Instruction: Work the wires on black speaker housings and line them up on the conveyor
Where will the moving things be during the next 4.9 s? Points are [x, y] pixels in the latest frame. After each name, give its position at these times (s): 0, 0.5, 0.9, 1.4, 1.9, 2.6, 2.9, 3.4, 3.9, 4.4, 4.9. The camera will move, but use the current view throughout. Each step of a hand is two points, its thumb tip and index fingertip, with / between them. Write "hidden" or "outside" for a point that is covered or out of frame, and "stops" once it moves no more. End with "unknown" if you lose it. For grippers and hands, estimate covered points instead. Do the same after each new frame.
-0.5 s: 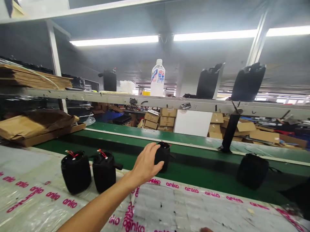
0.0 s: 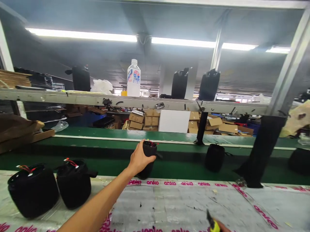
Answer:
black speaker housing with wires and strap: [147, 159] outside outside outside outside outside outside outside outside outside outside
left hand: [154, 156]/[147, 140] outside outside outside/[202, 227] outside/[198, 223] outside/[197, 223] outside/[203, 228] outside/[198, 225] outside/[197, 221] outside/[196, 220] outside/[204, 226]

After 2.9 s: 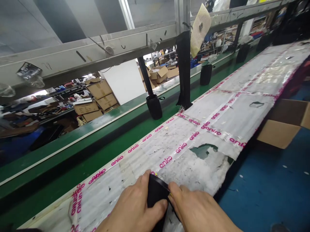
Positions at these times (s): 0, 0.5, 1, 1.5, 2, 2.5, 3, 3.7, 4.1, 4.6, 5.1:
black speaker housing with wires and strap: [156, 195] [155, 193] [157, 195] [159, 194] [164, 199] [165, 199] [161, 198] [160, 200] [162, 197] [165, 199] [165, 197]
yellow and black utility knife: [169, 191] [166, 189] [168, 190] [169, 190] [179, 200] [175, 197] [174, 194] [192, 196] [182, 197] [182, 200] [180, 199]
left hand: [161, 201]/[154, 173] [159, 200]/[152, 172] [159, 202]/[150, 170] [161, 202]/[150, 170] [164, 209]/[155, 170] [167, 208]/[156, 169] [166, 200]/[154, 167] [166, 198]/[155, 168] [167, 201]/[158, 168] [169, 204]/[159, 169] [169, 203]/[160, 170]
right hand: [181, 201]/[172, 196] [184, 206]/[172, 195] [183, 204]/[174, 197] [177, 198]/[173, 200] [182, 203]/[178, 208] [184, 205]/[180, 206] [183, 202]/[178, 200] [187, 200]/[180, 199] [180, 199]/[179, 204] [184, 202]/[183, 208] [182, 201]/[180, 204]

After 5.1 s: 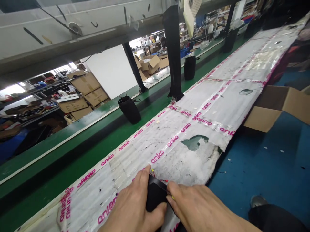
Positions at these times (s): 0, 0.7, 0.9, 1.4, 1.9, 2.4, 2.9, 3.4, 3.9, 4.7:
yellow and black utility knife: [171, 195] [176, 195] [176, 195] [176, 196] [176, 197] [173, 198] [182, 195] [174, 194] [171, 196] [167, 191]
right hand: [173, 196]/[171, 200] [174, 194]/[172, 198] [175, 196]/[175, 202] [174, 197]/[173, 203] [176, 197]/[174, 199] [174, 198]/[174, 202] [179, 197]/[175, 199] [172, 197]/[173, 204] [170, 197]/[170, 200] [172, 196]/[168, 194]

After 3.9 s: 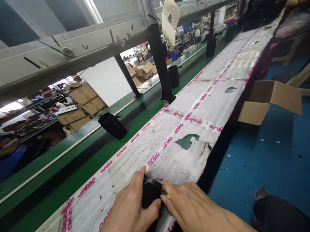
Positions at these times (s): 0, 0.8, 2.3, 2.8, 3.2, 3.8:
yellow and black utility knife: [167, 195] [163, 191] [163, 190] [164, 187] [161, 186] [159, 185]
right hand: [165, 196]/[166, 198] [167, 195]/[164, 193] [168, 196]/[166, 190] [174, 197]/[165, 186] [176, 199]/[165, 186] [173, 194]/[164, 195]

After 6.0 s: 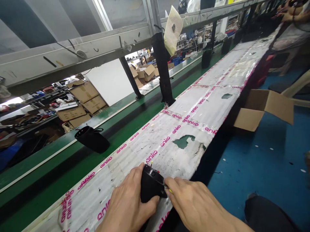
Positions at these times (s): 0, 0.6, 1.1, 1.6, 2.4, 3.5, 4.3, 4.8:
yellow and black utility knife: [169, 189] [165, 187] [164, 186] [163, 186] [162, 184] [160, 184] [165, 187] [165, 187]
right hand: [171, 190]/[170, 193] [171, 191]/[168, 195] [177, 197]/[167, 191] [163, 186]/[165, 194] [172, 191]/[167, 193] [168, 191]/[165, 195] [164, 187]/[166, 194] [165, 190]/[168, 197]

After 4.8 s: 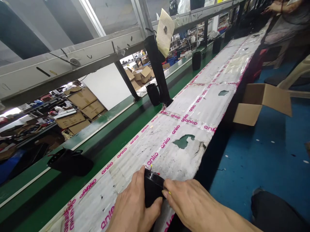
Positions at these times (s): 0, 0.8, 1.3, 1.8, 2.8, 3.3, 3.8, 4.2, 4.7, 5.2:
yellow and black utility knife: [168, 191] [162, 186] [169, 190] [167, 191] [168, 193] [167, 191] [169, 187] [162, 193] [159, 192] [160, 191]
right hand: [168, 193]/[172, 201] [172, 193]/[168, 195] [167, 188]/[169, 196] [169, 194]/[169, 198] [168, 194]/[168, 200] [169, 194]/[168, 198] [165, 190]/[167, 195] [159, 194]/[161, 199] [158, 195]/[157, 190] [158, 192]/[160, 195]

